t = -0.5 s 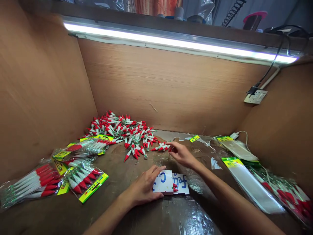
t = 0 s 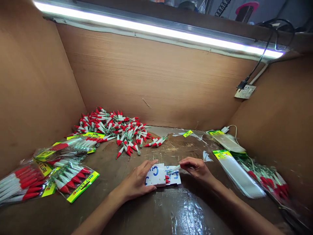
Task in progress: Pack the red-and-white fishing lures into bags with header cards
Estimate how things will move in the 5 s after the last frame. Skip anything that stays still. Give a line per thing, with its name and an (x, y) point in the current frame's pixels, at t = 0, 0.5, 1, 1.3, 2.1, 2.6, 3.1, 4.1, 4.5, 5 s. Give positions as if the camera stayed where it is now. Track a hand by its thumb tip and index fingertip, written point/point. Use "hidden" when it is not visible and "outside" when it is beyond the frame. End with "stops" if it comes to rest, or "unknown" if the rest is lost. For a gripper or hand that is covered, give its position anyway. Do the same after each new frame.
white card sleeve with blue lettering: (163, 175) (159, 176) (162, 178) (161, 178) (162, 177) (164, 180) (163, 181) (166, 180) (167, 182) (168, 184)
red-and-white fishing lure: (175, 168) (166, 174) (166, 178) (165, 178) (166, 178) (169, 180) hidden hidden hidden hidden
red-and-white fishing lure: hidden hidden hidden (158, 134) (184, 143) (184, 163) (171, 177) (171, 175) hidden hidden
red-and-white fishing lure: hidden hidden hidden hidden (168, 158) (168, 158) (168, 158) (178, 163) (173, 173) (174, 175)
left hand: (153, 188)/(158, 161) (153, 189)/(158, 161) (153, 192)/(157, 162) (153, 193)/(157, 162) (152, 190)/(158, 162) (154, 192)/(161, 163) (157, 193)/(163, 165) (156, 192)/(162, 164) (158, 193)/(164, 165) (159, 196)/(166, 176)
right hand: (183, 167)/(181, 167) (166, 174)/(164, 176) (159, 143)/(155, 143) (163, 137)/(159, 131) (183, 148)/(180, 136) (185, 165)/(185, 160) (171, 178)/(168, 178) (184, 164)/(181, 159) (175, 173)/(173, 170) (176, 172)/(170, 165)

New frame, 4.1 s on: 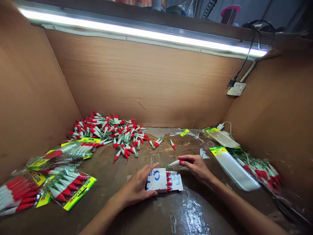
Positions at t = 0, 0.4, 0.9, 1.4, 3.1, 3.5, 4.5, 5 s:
white card sleeve with blue lettering: (164, 181) (165, 182) (166, 185) (168, 184) (163, 187) (183, 187) (176, 179) (176, 180)
clear bag with yellow header card: hidden hidden hidden hidden (140, 177) (141, 179) (145, 185) (145, 186)
red-and-white fishing lure: (175, 163) (170, 173) (172, 175) (172, 174) hidden hidden hidden hidden
left hand: (154, 194)/(160, 165) (156, 194)/(161, 166) (158, 197)/(163, 176) (157, 196)/(165, 176) (141, 168)/(140, 166) unknown
right hand: (181, 163)/(178, 158) (172, 173)/(171, 170) (173, 172)/(168, 165) (186, 181)/(180, 169) (165, 204)/(158, 172) (187, 197)/(174, 180) (185, 191)/(180, 167) (186, 191)/(179, 168)

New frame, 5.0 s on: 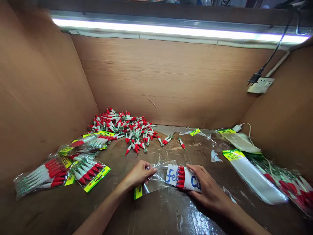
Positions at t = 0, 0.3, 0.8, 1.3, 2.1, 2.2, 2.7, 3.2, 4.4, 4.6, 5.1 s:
white card sleeve with blue lettering: (183, 178) (183, 183) (182, 187) (182, 187) (182, 185) (181, 187) (179, 181) (158, 152) (199, 151) stops
clear bag with yellow header card: (153, 180) (155, 183) (157, 181) (156, 182) (158, 180) (157, 183) (154, 181) (159, 172) (169, 191) (170, 190) (171, 179)
left hand: (160, 169)/(152, 176) (161, 175)/(158, 178) (171, 176)/(173, 165) (181, 195)/(177, 169) (184, 200)/(182, 198) (184, 205)/(183, 180) (186, 197)/(185, 165) (165, 171)/(170, 152) (157, 156)/(174, 151) (157, 154)/(175, 151) (168, 157)/(173, 159)
right hand: (194, 190)/(187, 167) (196, 195)/(185, 168) (193, 202)/(183, 170) (192, 203)/(183, 170) (189, 202)/(180, 182) (189, 204)/(182, 184) (179, 201)/(174, 168) (192, 150)/(192, 129) (195, 137)/(196, 131) (179, 149)/(177, 147) (176, 150)/(176, 151)

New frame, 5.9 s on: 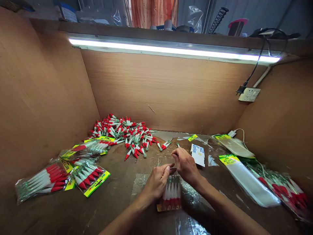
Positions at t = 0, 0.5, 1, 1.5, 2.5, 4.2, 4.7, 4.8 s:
white card sleeve with blue lettering: (198, 155) (198, 155) (198, 155) (198, 155) (198, 155) (178, 165) (173, 171) (168, 167)
clear bag with yellow header card: (170, 193) (170, 187) (173, 188) (179, 199) (176, 203) hidden (68, 151) (68, 151)
left hand: (172, 167)/(177, 170) (164, 158)/(170, 159) (175, 167)/(176, 165) (176, 174)/(178, 178) (175, 188)/(178, 178) unknown
right hand: (175, 154)/(174, 156) (228, 142)/(226, 139) (180, 168)/(181, 173) (182, 172)/(182, 177) (181, 178)/(178, 179) (186, 163)/(182, 166) (179, 148)/(181, 149) (179, 146)/(179, 148)

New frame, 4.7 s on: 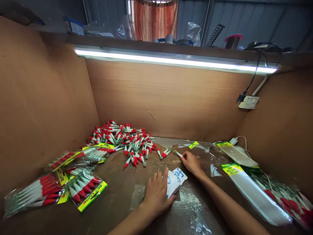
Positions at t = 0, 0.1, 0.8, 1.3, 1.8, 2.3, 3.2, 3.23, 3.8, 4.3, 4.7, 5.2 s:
white card sleeve with blue lettering: (175, 181) (169, 178) (155, 172) (157, 176) (156, 176) (157, 177) (157, 183) (157, 183) (159, 183) (158, 182) (155, 184) (158, 182)
red-and-white fishing lure: (179, 155) (180, 152) (162, 166) (159, 179) (157, 180) (159, 181) (162, 185) (162, 185) (163, 185) (162, 183) (163, 187) (162, 186)
red-and-white fishing lure: (166, 152) (166, 152) (166, 152) (165, 153) (175, 142) (169, 163) (190, 144) (189, 145) (171, 170) (170, 173) (163, 183) (162, 182)
left hand: (172, 198)/(168, 169) (161, 192)/(162, 165) (147, 185)/(150, 161) (146, 189)/(153, 163) (144, 189)/(152, 163) (147, 190)/(153, 164) (149, 197)/(154, 167) (150, 196)/(154, 167) (150, 198)/(154, 164) (148, 193)/(152, 166) (148, 196)/(153, 167) (149, 197)/(154, 167)
right hand: (180, 156)/(182, 157) (180, 154)/(181, 157) (167, 167)/(166, 167) (167, 158)/(164, 159) (173, 146)/(170, 144) (176, 162)/(174, 161) (196, 145)/(195, 143) (195, 146)/(194, 144) (176, 168)/(175, 167) (175, 172)/(173, 172) (160, 183)/(160, 184) (166, 153)/(163, 147)

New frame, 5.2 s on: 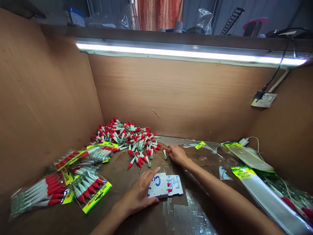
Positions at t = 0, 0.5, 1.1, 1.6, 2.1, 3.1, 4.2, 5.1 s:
white card sleeve with blue lettering: (165, 185) (164, 180) (164, 181) (165, 182) (165, 185) (163, 186) (170, 185) (175, 191)
red-and-white fishing lure: (170, 190) (169, 185) (169, 188) (169, 188) (170, 192) (168, 193) (176, 193) (182, 201)
red-and-white fishing lure: (169, 151) (174, 169) (168, 178) (168, 178) (169, 182) hidden hidden hidden
red-and-white fishing lure: (165, 153) (165, 153) (165, 153) (170, 148) (179, 167) (167, 179) hidden hidden
red-and-white fishing lure: hidden hidden hidden hidden hidden (160, 144) (178, 175) (179, 182)
left hand: (155, 201)/(160, 168) (154, 193)/(158, 165) (154, 195)/(157, 165) (155, 197)/(157, 166) (154, 198)/(159, 168) (155, 201)/(159, 169) (162, 198)/(163, 176) (164, 202)/(171, 183)
right hand: (172, 153)/(169, 147) (180, 166)/(177, 164) (169, 165)/(166, 166) (168, 150)/(165, 150) (183, 171)/(181, 172) (160, 146)/(159, 147) (184, 177)/(185, 179) (248, 183)/(250, 185)

